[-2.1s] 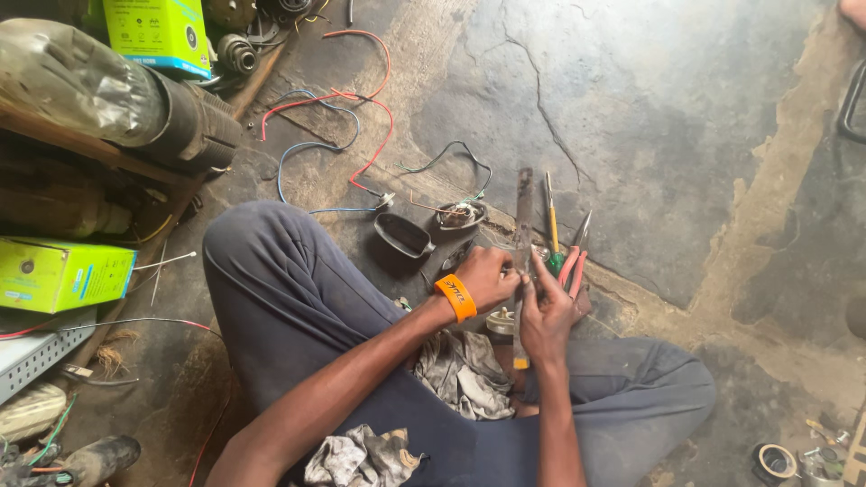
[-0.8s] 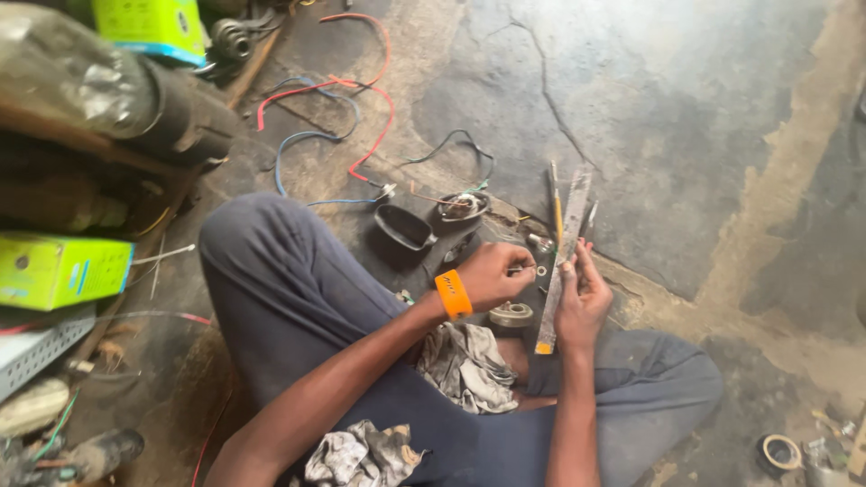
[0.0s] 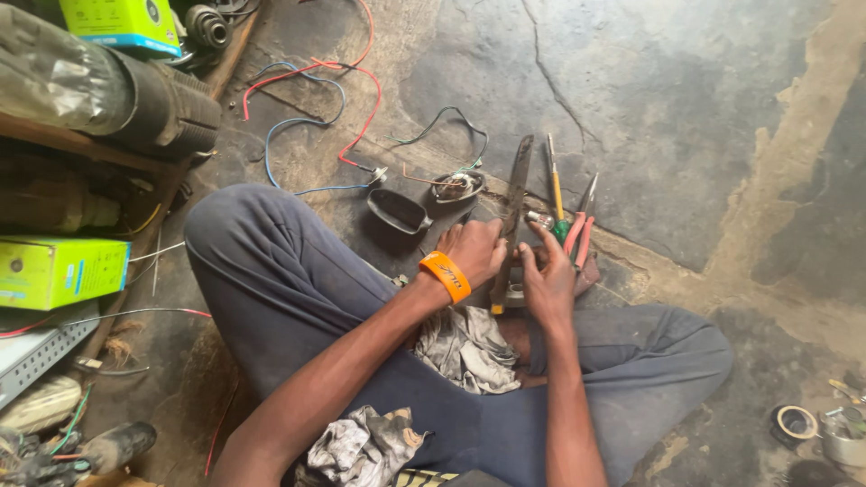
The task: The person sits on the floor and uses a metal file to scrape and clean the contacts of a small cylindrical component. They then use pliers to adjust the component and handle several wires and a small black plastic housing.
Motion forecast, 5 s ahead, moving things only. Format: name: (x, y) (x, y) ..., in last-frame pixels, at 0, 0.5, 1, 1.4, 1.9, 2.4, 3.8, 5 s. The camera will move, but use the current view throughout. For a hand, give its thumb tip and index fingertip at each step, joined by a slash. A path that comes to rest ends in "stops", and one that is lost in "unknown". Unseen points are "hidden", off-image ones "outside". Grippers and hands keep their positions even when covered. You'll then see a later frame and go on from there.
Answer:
flat metal file with yellow end: (511, 225) (507, 219) (566, 187) (514, 208) (533, 217) (530, 216) (527, 217) (541, 213)
left hand: (502, 243)/(492, 239) (509, 239)/(506, 234) (506, 226)/(505, 236) (514, 239)/(514, 242) (515, 243)/(516, 246) (515, 240)/(513, 251) (515, 237)/(516, 247) (520, 240)/(520, 253)
right hand: (522, 247)/(531, 225) (501, 260)/(516, 246) (558, 236)/(587, 214) (522, 250)/(523, 239) (534, 246)/(548, 213) (527, 246)/(542, 213) (528, 245)/(542, 213) (539, 244)/(554, 210)

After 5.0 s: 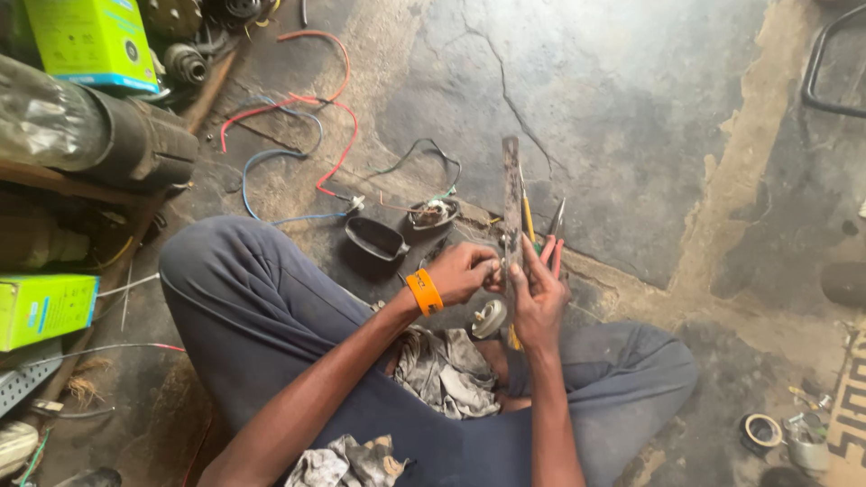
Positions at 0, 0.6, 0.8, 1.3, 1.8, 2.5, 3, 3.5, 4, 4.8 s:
flat metal file with yellow end: (513, 238) (510, 257) (492, 254) (478, 249) (479, 242) stops
bulb socket with red and blue wires: (356, 204) (356, 204) (356, 204) (356, 204) (356, 204) (404, 234) (453, 265) (472, 262) stops
left hand: (494, 264)/(494, 276) (480, 247)/(479, 251) (475, 288)/(471, 287) (449, 296)/(439, 267) (283, 316)/(155, 300) (360, 198)/(360, 192) (463, 252)/(453, 259) (474, 254)/(479, 256) (472, 269)/(481, 254) (471, 262)/(471, 265)
right hand: (512, 268)/(525, 235) (506, 275)/(515, 248) (493, 277)/(504, 254) (480, 292)/(483, 270) (600, 332)/(628, 320) (663, 322)/(705, 320) (469, 287)/(461, 267) (481, 283)/(482, 267) (479, 278)/(483, 256) (486, 281)/(475, 264)

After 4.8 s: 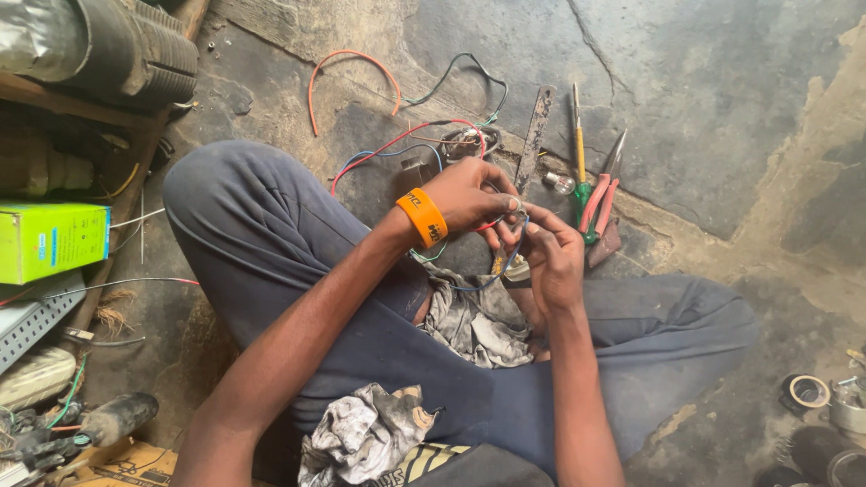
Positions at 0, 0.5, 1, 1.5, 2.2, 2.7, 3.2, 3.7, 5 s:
bulb socket with red and blue wires: (516, 208) (515, 205) (507, 189) (508, 189) (510, 206) (511, 209) (511, 211) (510, 213) (504, 206)
left hand: (516, 204)/(515, 207) (515, 204)/(510, 214) (509, 185)/(502, 197) (508, 185)/(499, 197) (512, 203)/(497, 215) (512, 206)/(497, 217) (513, 208)/(498, 220) (513, 211)/(498, 223) (505, 216)/(496, 210)
right hand: (530, 226)/(518, 206) (584, 214)/(576, 202) (541, 220)/(543, 205) (513, 230)/(513, 218) (531, 224)/(539, 206) (532, 222)/(551, 201) (532, 223)/(549, 204) (533, 222)/(547, 206) (539, 217)/(552, 203)

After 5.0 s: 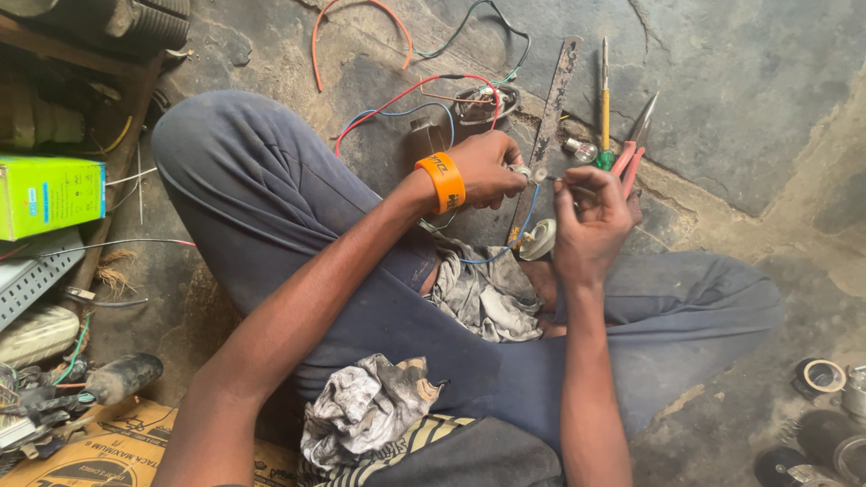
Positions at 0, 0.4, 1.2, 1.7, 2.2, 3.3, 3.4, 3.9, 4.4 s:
bulb socket with red and blue wires: (522, 172) (521, 163) (530, 161) (541, 170) (505, 108) (355, 28) (369, 68) (346, 121) (346, 121)
left hand: (522, 183)/(512, 177) (520, 174)/(514, 164) (519, 175)/(535, 155) (527, 179)/(532, 155) (507, 132)/(498, 108) (342, 27)/(352, 10) (353, 49)/(359, 48) (484, 93)/(477, 50) (520, 164)/(514, 154)
right hand: (559, 185)/(574, 171) (564, 180)/(577, 166) (553, 177)/(540, 165) (537, 189)/(550, 158) (561, 183)/(564, 162) (532, 199)/(550, 175) (519, 205)/(548, 173) (533, 200)/(559, 173) (537, 193)/(560, 177)

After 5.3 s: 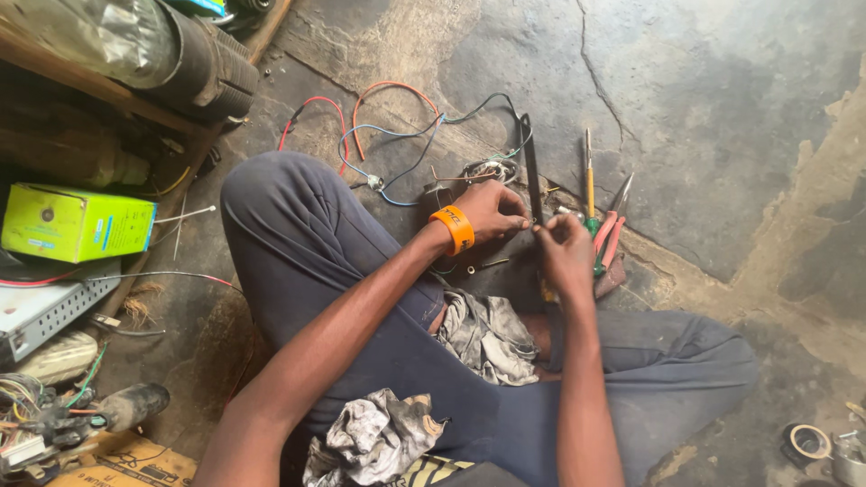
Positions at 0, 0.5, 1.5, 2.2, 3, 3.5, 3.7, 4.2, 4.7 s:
flat metal file with yellow end: (536, 207) (593, 234) (602, 236) (598, 234) (582, 224) (570, 205) stops
red-handled pliers: (613, 221) (613, 221) (613, 221) (613, 221) (613, 221) (613, 221) (613, 221) (617, 221) (688, 233)
black plastic housing with stem: hidden hidden (517, 248) (516, 245) (531, 245) (530, 228) (527, 216) (536, 216) (538, 211)
left hand: (524, 224)/(521, 224) (528, 302)/(532, 294) (497, 250)/(516, 233) (492, 247)/(514, 229) (512, 258)/(536, 223) (518, 256)/(546, 208) (522, 242)/(534, 196) (527, 260)/(553, 200) (535, 260)/(557, 194)
right hand: (536, 228)/(546, 233) (600, 247)/(600, 244) (606, 248)/(612, 235) (600, 245)/(607, 229) (561, 253)/(587, 222) (561, 252)/(570, 230) (611, 240)/(623, 229) (610, 233)/(624, 224) (688, 254)/(687, 224)

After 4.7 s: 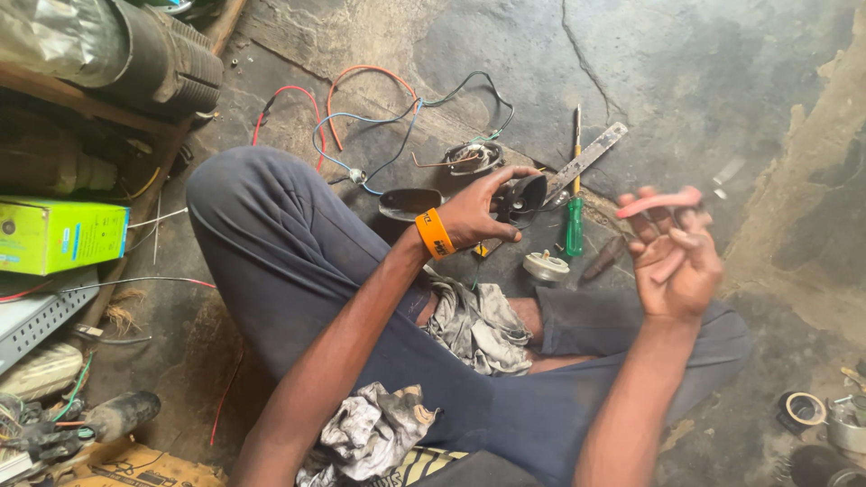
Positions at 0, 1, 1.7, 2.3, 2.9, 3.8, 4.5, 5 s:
red-handled pliers: (677, 210) (527, 250) (547, 242) (514, 249) (512, 244) (490, 254) (491, 253) (497, 251)
black plastic housing with stem: (521, 195) (495, 170) (501, 179) (510, 186) (507, 188) (495, 187) (487, 189) (488, 196)
left hand: (520, 245)/(540, 176) (494, 202)/(505, 148) (510, 174)/(518, 156) (507, 191)/(516, 180) (512, 167)/(507, 177) (507, 164)/(490, 186) (492, 156)/(477, 190) (498, 172)/(502, 180)
right hand: (677, 231)/(675, 200) (539, 248)/(528, 277) (552, 247)/(549, 286) (527, 243)/(514, 273) (523, 246)/(503, 259) (498, 264)/(480, 278) (502, 266)/(482, 283) (507, 266)/(486, 275)

